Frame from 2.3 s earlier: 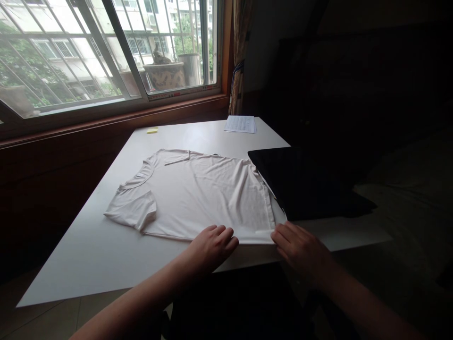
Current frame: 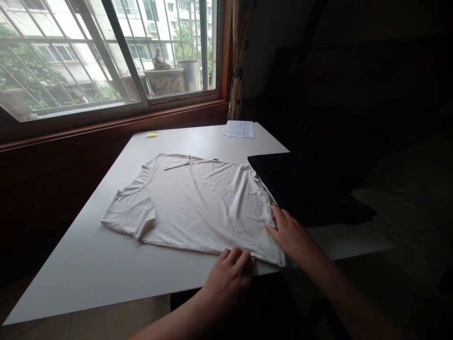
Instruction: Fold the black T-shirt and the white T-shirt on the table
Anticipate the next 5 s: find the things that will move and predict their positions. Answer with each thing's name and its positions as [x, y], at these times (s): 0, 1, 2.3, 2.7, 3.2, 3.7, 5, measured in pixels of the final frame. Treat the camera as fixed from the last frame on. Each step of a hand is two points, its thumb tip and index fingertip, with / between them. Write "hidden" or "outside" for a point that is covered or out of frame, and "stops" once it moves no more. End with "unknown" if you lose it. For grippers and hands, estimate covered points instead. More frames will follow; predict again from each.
left hand: [251, 273]/[253, 263] [249, 276]/[253, 261] [251, 289]/[261, 267] [257, 288]/[269, 266] [225, 267]/[238, 255] [205, 251]/[207, 257] [203, 259]/[206, 264]
right hand: [269, 223]/[268, 209] [270, 226]/[262, 213] [270, 230]/[257, 204] [275, 225]/[265, 204] [272, 222]/[270, 200] [270, 217]/[265, 216] [220, 221]/[215, 216]

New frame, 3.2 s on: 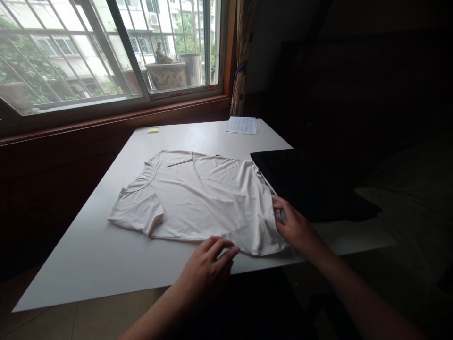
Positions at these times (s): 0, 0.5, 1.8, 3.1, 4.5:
white T-shirt: [205, 198] [205, 199] [205, 199] [201, 206] [193, 213]
left hand: [228, 261]/[242, 249] [209, 245]/[211, 251] [206, 253]/[210, 258] [143, 233]/[142, 214] unknown
right hand: [275, 218]/[273, 196] [274, 213]/[268, 212] [223, 216]/[218, 211] [253, 245]/[240, 226] [206, 180]/[202, 172]

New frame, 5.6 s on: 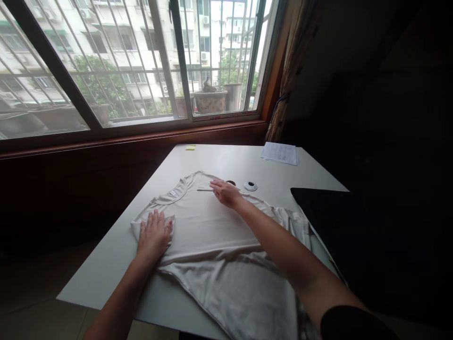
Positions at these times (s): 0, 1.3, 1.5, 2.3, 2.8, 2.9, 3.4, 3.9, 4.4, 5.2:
white T-shirt: [216, 246] [221, 234] [226, 234] [238, 248] [223, 259] [222, 260] [221, 239] [224, 226] [226, 228] [225, 234]
left hand: [169, 222]/[163, 213] [190, 199]/[186, 188] [196, 196]/[193, 186] [214, 207]/[214, 192] [194, 223]/[198, 205] unknown
right hand: [215, 190]/[209, 185] [227, 182]/[230, 175] [234, 183]/[237, 176] [259, 206]/[262, 195] [238, 225]/[240, 208] [235, 224]/[238, 209] [245, 198]/[245, 189] [250, 184]/[249, 179] [256, 186]/[259, 179] [311, 273]/[310, 274]

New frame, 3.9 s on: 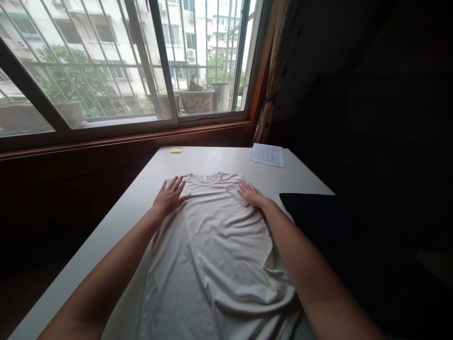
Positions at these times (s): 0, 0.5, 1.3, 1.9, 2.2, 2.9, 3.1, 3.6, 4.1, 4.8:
white T-shirt: [212, 238] [214, 241] [212, 250] [217, 260] [218, 264] [216, 260] [213, 259] [213, 260] [210, 255] [209, 254]
left hand: [187, 197]/[187, 183] [171, 264]/[174, 241] [157, 302]/[161, 278] [145, 333]/[148, 304] [140, 333]/[142, 301] outside outside [152, 253]/[156, 241] [157, 220]/[154, 212] [156, 221]/[156, 214]
right hand: [238, 190]/[237, 184] [244, 193]/[247, 184] [304, 293]/[302, 293] outside/[318, 307] outside/[325, 318] [266, 334]/[253, 293] outside/[253, 303] [253, 252]/[242, 237] [181, 231]/[182, 229] [172, 217]/[173, 216]

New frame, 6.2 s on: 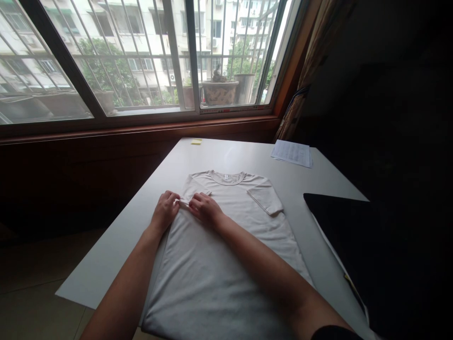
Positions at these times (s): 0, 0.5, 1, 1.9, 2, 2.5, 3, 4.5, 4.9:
left hand: [177, 202]/[181, 201] [176, 203]/[181, 203] [188, 211]/[193, 201] [203, 195]/[201, 187] [203, 190]/[199, 182] [202, 186]/[196, 178] [212, 181]/[208, 173] [214, 180]/[209, 171] unknown
right hand: [190, 207]/[191, 208] [192, 210]/[191, 210] [214, 201]/[208, 193] [251, 197]/[258, 187] [253, 192]/[258, 186] [250, 187]/[255, 179] [239, 180]/[240, 173] stops

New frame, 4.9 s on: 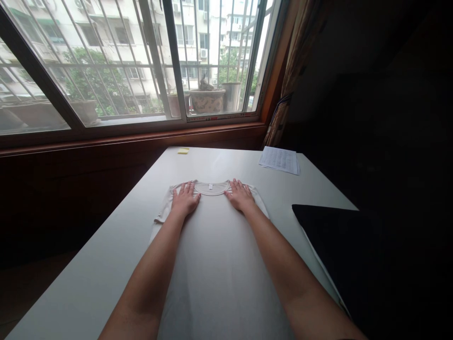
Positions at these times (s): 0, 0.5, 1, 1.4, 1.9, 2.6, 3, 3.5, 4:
white T-shirt: [216, 254] [215, 254] [200, 255] [191, 258] [180, 266] [185, 271] [186, 264] [185, 260] [191, 259]
right hand: [225, 191]/[231, 181] [223, 190]/[229, 181] [208, 189]/[213, 180] [194, 193]/[199, 182] [182, 200]/[186, 188] [242, 330]/[236, 284] [240, 266]/[233, 237] [273, 273]/[272, 252] [298, 254]/[302, 246]

